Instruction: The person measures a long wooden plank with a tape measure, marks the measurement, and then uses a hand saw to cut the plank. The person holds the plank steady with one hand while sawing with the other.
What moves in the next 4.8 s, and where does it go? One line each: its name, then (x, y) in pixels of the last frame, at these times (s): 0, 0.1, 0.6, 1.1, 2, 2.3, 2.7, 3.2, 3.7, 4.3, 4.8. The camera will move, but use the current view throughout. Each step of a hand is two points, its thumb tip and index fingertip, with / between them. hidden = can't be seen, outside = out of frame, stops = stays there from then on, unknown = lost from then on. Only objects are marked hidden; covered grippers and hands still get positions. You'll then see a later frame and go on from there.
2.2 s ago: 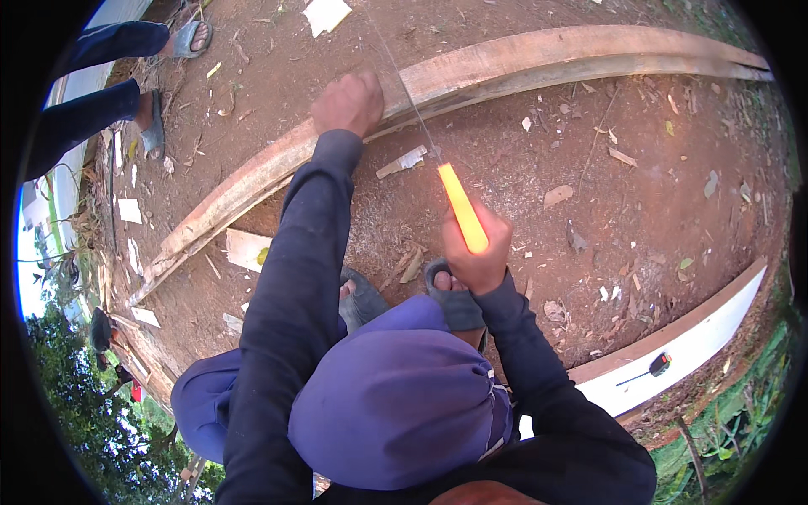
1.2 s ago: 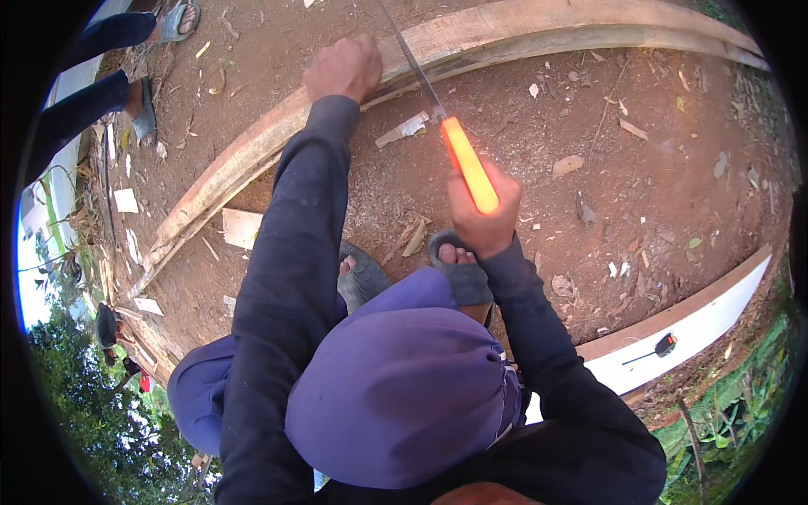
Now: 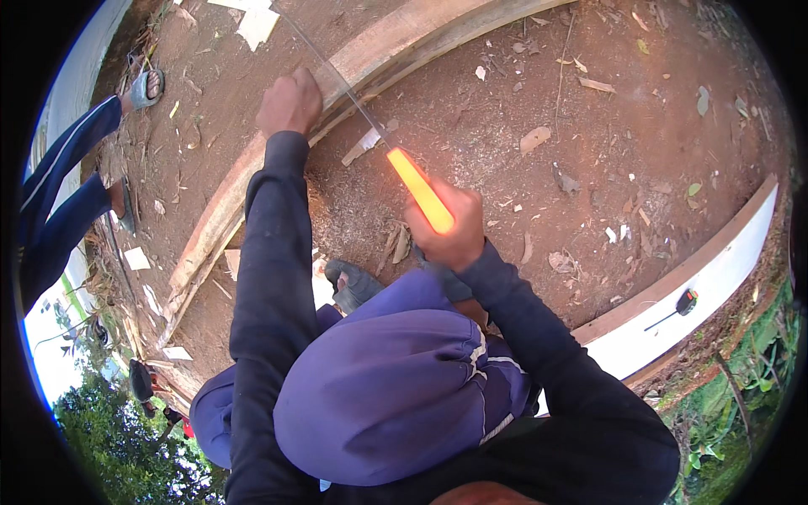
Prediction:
hand saw with orange-yellow handle: (393, 153) (457, 228) (464, 232) (464, 236) (432, 215) (341, 66) (370, 93) (363, 73) (367, 96) (429, 188) (452, 227)
left hand: (302, 72)/(295, 90) (304, 73)/(297, 91) (311, 73)/(306, 90) (312, 72)/(309, 92) (312, 81)/(306, 91) (316, 76)/(311, 87) (317, 72)/(321, 83) (319, 61)/(314, 80) (313, 65)/(309, 85) (309, 71)/(306, 91) (306, 69)/(305, 86)
right hand: (419, 204)/(423, 201) (456, 255)/(455, 242) (459, 262)/(463, 257) (469, 267)/(462, 251) (429, 248)/(435, 225) (366, 126)/(382, 133) (405, 165)/(414, 172) (391, 135)/(403, 142) (399, 172)/(408, 176) (442, 226)/(441, 219) (451, 253)/(455, 251)

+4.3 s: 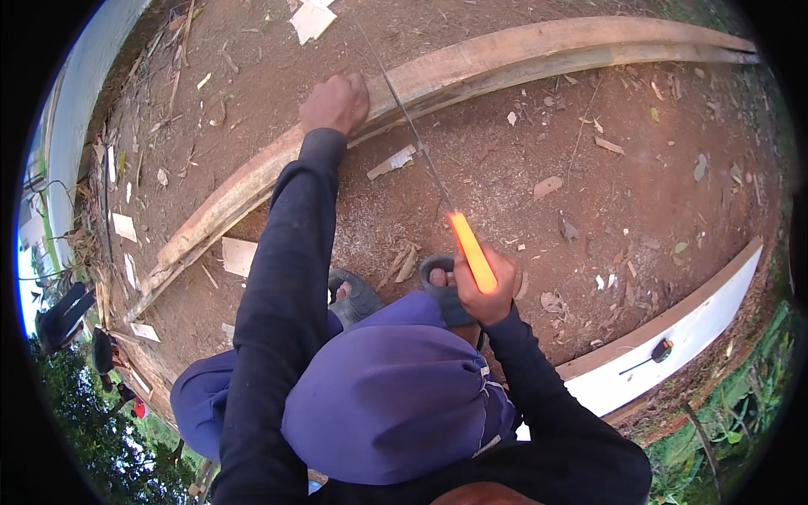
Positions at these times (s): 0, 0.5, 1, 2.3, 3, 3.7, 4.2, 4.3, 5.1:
hand saw with orange-yellow handle: (453, 215) (467, 254) (475, 264) (466, 240) (413, 105) (471, 256) (467, 245) (431, 145) (462, 245)
right hand: (460, 252)/(459, 245) (464, 277)/(467, 276) (474, 289)/(472, 280) (466, 268)/(465, 260) (427, 168)/(434, 176) (468, 283)/(467, 274) (465, 271)/(463, 266) (435, 196)/(443, 201) (461, 267)/(461, 263)

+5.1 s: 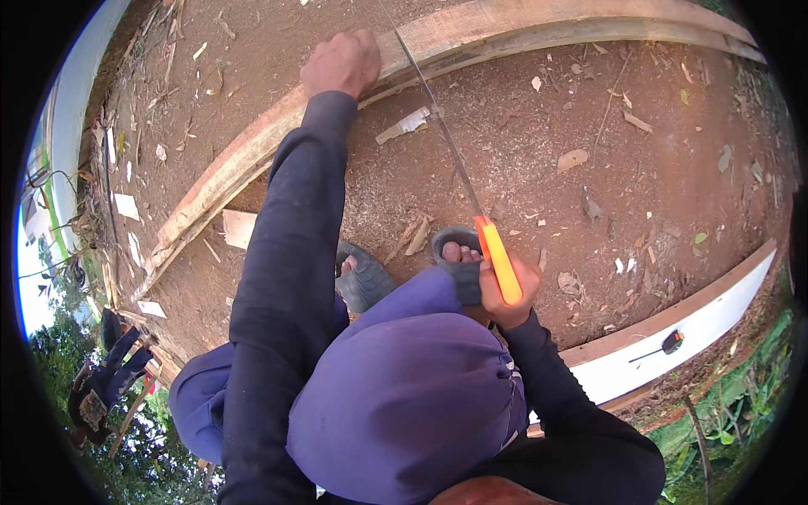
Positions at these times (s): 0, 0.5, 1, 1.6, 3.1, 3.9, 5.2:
hand saw with orange-yellow handle: (482, 220) (474, 164) (466, 126) (439, 100) (489, 227) (447, 144) (478, 188)
left hand: (367, 35)/(359, 52) (377, 33)/(367, 50) (377, 34)/(371, 50) (372, 39)/(365, 50) (357, 33)/(339, 49) (364, 34)/(351, 49) (372, 46)/(369, 55)
right hand: (481, 244)/(481, 240) (478, 206)/(479, 202) (472, 182)/(478, 187) (457, 176)/(467, 184) (488, 259)/(486, 242) (462, 197)/(468, 198) (481, 239)/(482, 236)

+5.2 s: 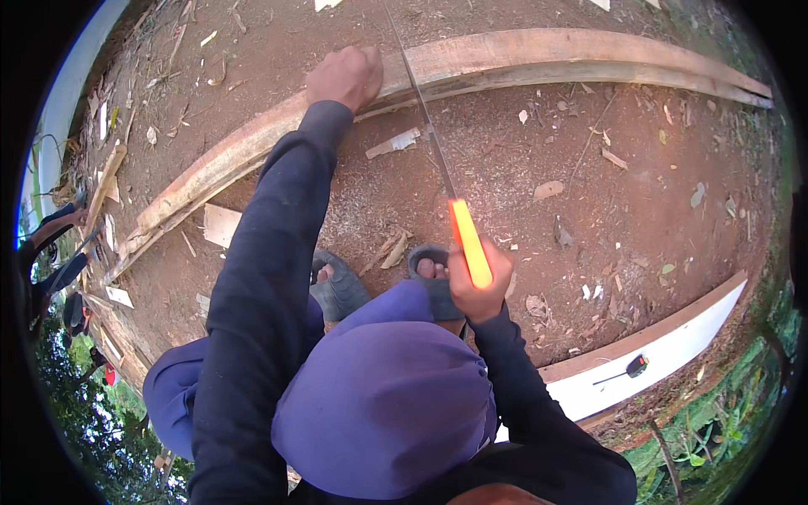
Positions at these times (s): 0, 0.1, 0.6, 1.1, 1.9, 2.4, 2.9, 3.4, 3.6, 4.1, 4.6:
hand saw with orange-yellow handle: (456, 202) (471, 254) (464, 225) (453, 171) (459, 246) (464, 232) (455, 184) (443, 110) (451, 190) (461, 228) (461, 243)
left hand: (370, 56)/(364, 65) (367, 51)/(359, 60) (374, 53)/(363, 65) (379, 46)/(367, 61) (364, 53)/(353, 59) (369, 59)/(362, 68) (376, 45)/(365, 58) (385, 43)/(371, 55) (371, 45)/(359, 59) stops
right hand: (455, 250)/(457, 248) (469, 285)/(468, 278) (465, 269)/(465, 265) (448, 220)/(455, 229) (456, 286)/(459, 269) (466, 272)/(465, 271) (456, 228)/(457, 227) (443, 165)/(448, 172) (451, 234)/(453, 232) (462, 266)/(461, 256) (461, 261)/(460, 262)

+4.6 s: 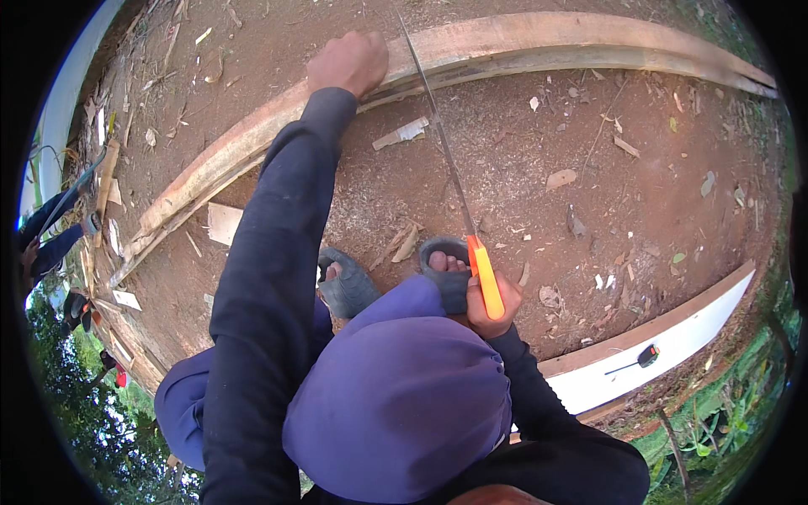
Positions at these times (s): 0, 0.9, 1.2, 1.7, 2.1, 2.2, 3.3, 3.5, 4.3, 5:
hand saw with orange-yellow handle: (473, 239) (475, 227) (451, 149) (466, 201) (441, 108) (476, 233) (435, 65) (483, 240) (461, 170) (442, 97)
left hand: (371, 34)/(357, 50) (373, 33)/(358, 49) (368, 32)/(357, 42) (363, 32)/(353, 39) (369, 23)/(356, 33) (368, 19)/(352, 33) (380, 40)/(373, 48) (367, 48)/(359, 55) (371, 59)/(363, 64) (380, 42)/(366, 55)
right hand: (473, 257)/(473, 258) (474, 261)/(474, 259) (454, 195)/(456, 201) (463, 249)/(466, 246) (447, 182)/(451, 185) (476, 269)/(475, 262) (444, 138)/(454, 150) (486, 281)/(483, 273) (466, 225)/(467, 223) (444, 156)/(455, 165)

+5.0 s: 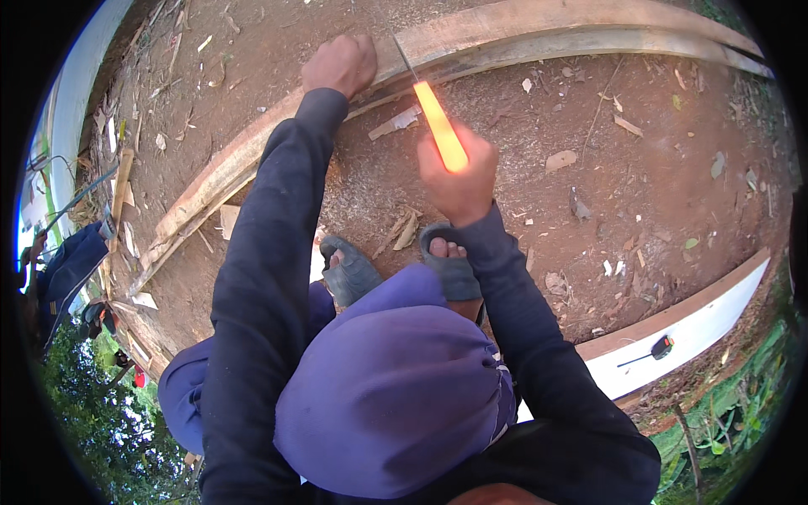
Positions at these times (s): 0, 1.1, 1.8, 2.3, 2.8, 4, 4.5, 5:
hand saw with orange-yellow handle: (420, 87) (456, 181) (418, 69) (404, 56) (421, 94) (422, 71) (429, 83) (443, 139)
left hand: (363, 42)/(352, 55) (353, 41)/(341, 54) (365, 35)/(353, 51) (357, 40)/(345, 57) (363, 57)/(353, 67) (374, 38)/(367, 48) (363, 34)/(355, 45) (353, 31)/(349, 38)
right hand: (427, 143)/(439, 151) (459, 226)/(461, 219) (426, 120)/(436, 128) (415, 117)/(428, 129) (429, 152)/(442, 164) (426, 122)/(436, 131) (437, 134)/(444, 143) (452, 191)/(453, 190)

